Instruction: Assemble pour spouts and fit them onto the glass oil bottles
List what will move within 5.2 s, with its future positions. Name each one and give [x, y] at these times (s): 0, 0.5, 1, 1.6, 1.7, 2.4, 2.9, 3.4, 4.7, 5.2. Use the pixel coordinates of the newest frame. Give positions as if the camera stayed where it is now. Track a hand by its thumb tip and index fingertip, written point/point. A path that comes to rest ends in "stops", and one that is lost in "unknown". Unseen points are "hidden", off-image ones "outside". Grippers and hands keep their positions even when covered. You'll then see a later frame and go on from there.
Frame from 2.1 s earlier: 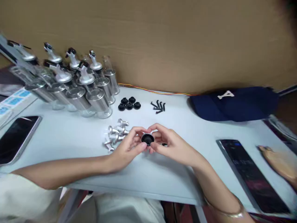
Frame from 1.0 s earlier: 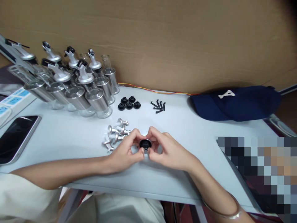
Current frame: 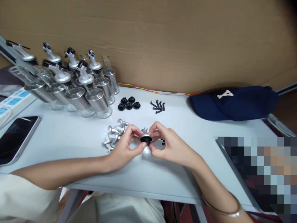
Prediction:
black spout lever: hidden hidden hidden hidden hidden hidden hidden hidden [160, 128] [155, 136]
left hand: [145, 143]/[141, 136] [144, 141]/[145, 138] [143, 140]/[147, 133] [145, 146]/[152, 136] [144, 147]/[151, 137] [141, 150]/[142, 140] [144, 146]/[147, 135] [146, 147]/[145, 138] [149, 150]/[143, 131] [148, 148]/[146, 128]
right hand: [152, 148]/[152, 138] [145, 150]/[151, 143] [147, 144]/[150, 145] [151, 146]/[148, 146] [152, 146]/[148, 146] [150, 147]/[149, 151] [146, 141]/[153, 141] [149, 138]/[151, 136] [161, 120]/[157, 123] [153, 127]/[152, 131]

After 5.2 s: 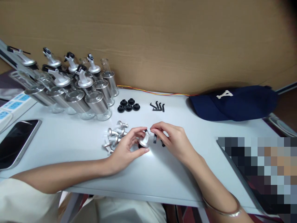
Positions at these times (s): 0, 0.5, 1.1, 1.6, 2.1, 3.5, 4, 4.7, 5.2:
silver pour spout with black stopper: [144, 141] [144, 142] [146, 144] [146, 145] [146, 144] [148, 151] [146, 150] [147, 154] [147, 155]
black spout lever: [155, 138] [155, 140] [153, 138] [154, 138] [154, 138] [155, 144] [153, 143] [154, 147] [153, 150]
left hand: [148, 150]/[146, 130] [149, 151]/[148, 131] [150, 154]/[146, 129] [151, 155]/[148, 131] [150, 154]/[149, 130] [152, 163]/[150, 139] [150, 160]/[148, 137] [152, 165]/[150, 144] [151, 167]/[150, 146]
right hand: [153, 129]/[152, 133] [151, 130]/[150, 134] [152, 131]/[151, 132] [151, 132]/[149, 135] [151, 132]/[149, 135] [155, 144]/[154, 140] [155, 144]/[139, 139] [156, 149]/[137, 138] [154, 151]/[144, 146]

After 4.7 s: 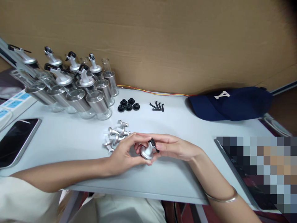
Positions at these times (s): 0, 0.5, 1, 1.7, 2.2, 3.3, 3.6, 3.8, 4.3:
silver pour spout with black stopper: [147, 152] [147, 153] [149, 140] [158, 135] [158, 131] stops
black spout lever: [154, 145] [153, 148] [147, 129] [156, 121] stops
glass oil bottle with steel sleeve: [61, 96] [61, 96] [61, 96] [61, 96] [61, 96] [44, 97] [44, 99] [58, 99] [57, 100]
left hand: [152, 163]/[151, 142] [151, 164]/[151, 144] [146, 150]/[148, 133] [121, 96]/[126, 72] [74, 74]/[72, 73] [63, 77]/[54, 62] [66, 77]/[58, 64] [67, 69]/[53, 52] [67, 75]/[52, 52]
right hand: [156, 147]/[138, 137] [154, 149]/[144, 144] [148, 132]/[147, 135] [158, 129]/[154, 133] [160, 127]/[155, 130] [157, 125]/[153, 129] [156, 125]/[153, 131] stops

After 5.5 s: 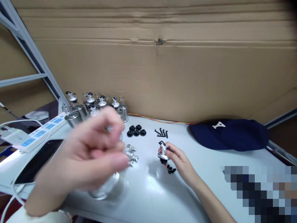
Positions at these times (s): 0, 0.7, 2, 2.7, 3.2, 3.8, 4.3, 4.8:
silver pour spout with black stopper: [163, 155] [184, 149] [163, 155] [163, 159] [159, 162] [165, 161] [160, 144] [53, 96]
black spout lever: [163, 144] [201, 145] [168, 146] [168, 150] [164, 153] [169, 155] [163, 134] [53, 82]
glass oil bottle with steel sleeve: hidden [153, 167] [153, 170] [154, 172] [154, 172] [162, 176] [154, 171] [61, 128]
right hand: [162, 149]/[160, 154] [191, 150]/[181, 144] [168, 152]/[157, 151] [168, 157]/[161, 154] [164, 157]/[161, 158] [175, 166]/[163, 149] [188, 151]/[176, 139] [185, 144]/[175, 137]

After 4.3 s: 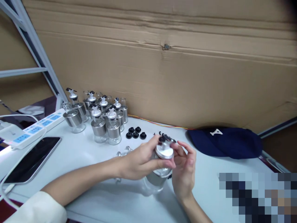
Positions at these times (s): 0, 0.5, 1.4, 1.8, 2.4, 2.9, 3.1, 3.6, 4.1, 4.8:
silver pour spout with black stopper: [164, 149] [56, 93] [82, 108] stops
black spout lever: [168, 139] [58, 79] [82, 103] stops
glass oil bottle with steel sleeve: [157, 177] [63, 126] [86, 126] [86, 123] stops
silver pour spout: hidden hidden hidden hidden [129, 152] [161, 179] [161, 184] [155, 173] [155, 174] [157, 170]
small black spout tip: hidden hidden hidden hidden hidden hidden hidden hidden [169, 168] [162, 157]
left hand: [174, 164]/[172, 150] [79, 101]/[71, 99] [93, 113]/[91, 107] [93, 111]/[87, 96] [124, 148]/[129, 152] [154, 179]/[157, 178] [153, 185]/[157, 186] [148, 175]/[150, 177] [149, 175]/[151, 177] [152, 170]/[158, 171]
right hand: [190, 157]/[178, 144] [187, 150]/[177, 142] [171, 149]/[165, 147] [160, 151]/[158, 152] [164, 150]/[162, 151] [166, 147]/[164, 149] [168, 150]/[165, 152] [168, 168]/[169, 169] [170, 169]/[170, 170] [160, 156]/[157, 156]

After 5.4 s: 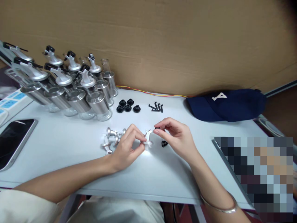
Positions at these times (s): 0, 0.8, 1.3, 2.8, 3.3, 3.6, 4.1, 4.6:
silver pour spout: [148, 141] [149, 142] [150, 142] [149, 139] [162, 130] [162, 129] [169, 127] [160, 123]
black round stopper: [128, 108] [128, 108] [128, 108] [128, 108] [128, 108] [129, 108] [132, 105] [142, 130]
left hand: [143, 141]/[145, 143] [143, 142]/[147, 145] [145, 143]/[149, 142] [140, 136]/[149, 139] [137, 119]/[142, 111] [128, 115]/[132, 113] [133, 111]/[136, 110] [142, 135]/[144, 130]
right hand: [154, 129]/[157, 130] [152, 131]/[149, 131] [152, 131]/[150, 132] [150, 131]/[148, 135] [166, 117]/[160, 125] [167, 116]/[160, 125] [175, 113]/[168, 124] [164, 117]/[167, 121]

